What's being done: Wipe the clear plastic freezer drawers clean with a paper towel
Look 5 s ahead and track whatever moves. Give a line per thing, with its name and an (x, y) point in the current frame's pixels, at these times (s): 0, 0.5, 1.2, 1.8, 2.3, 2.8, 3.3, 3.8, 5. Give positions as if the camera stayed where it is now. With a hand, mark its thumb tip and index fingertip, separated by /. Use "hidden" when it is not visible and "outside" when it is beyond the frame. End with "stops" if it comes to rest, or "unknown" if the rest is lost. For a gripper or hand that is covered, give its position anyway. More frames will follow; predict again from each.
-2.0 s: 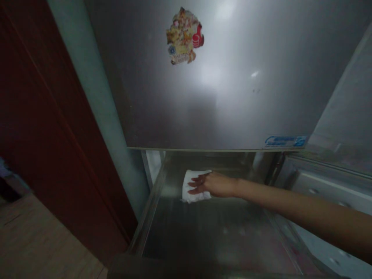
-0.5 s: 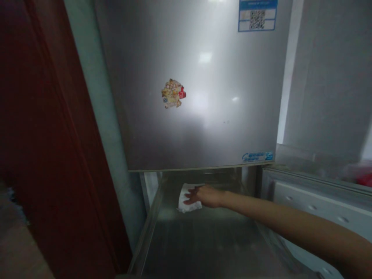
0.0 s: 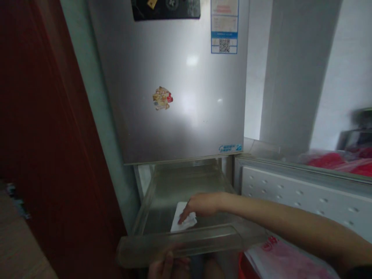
white paper towel: (183, 218) (196, 206) (207, 204) (209, 182) (221, 196) (223, 206) (225, 216) (225, 215) (212, 178)
right hand: (196, 211)/(180, 223) (207, 207)/(205, 207) (220, 207)/(214, 207) (252, 218)/(243, 206) unknown

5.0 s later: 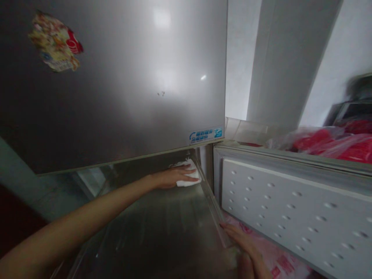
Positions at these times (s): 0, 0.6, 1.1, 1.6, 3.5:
white paper towel: (187, 174) (198, 228) (191, 187) (187, 163) (186, 168)
left hand: (184, 182)/(197, 181) (191, 241)/(206, 252) (188, 195)/(198, 196) (185, 169)/(193, 167) (182, 174)/(195, 172)

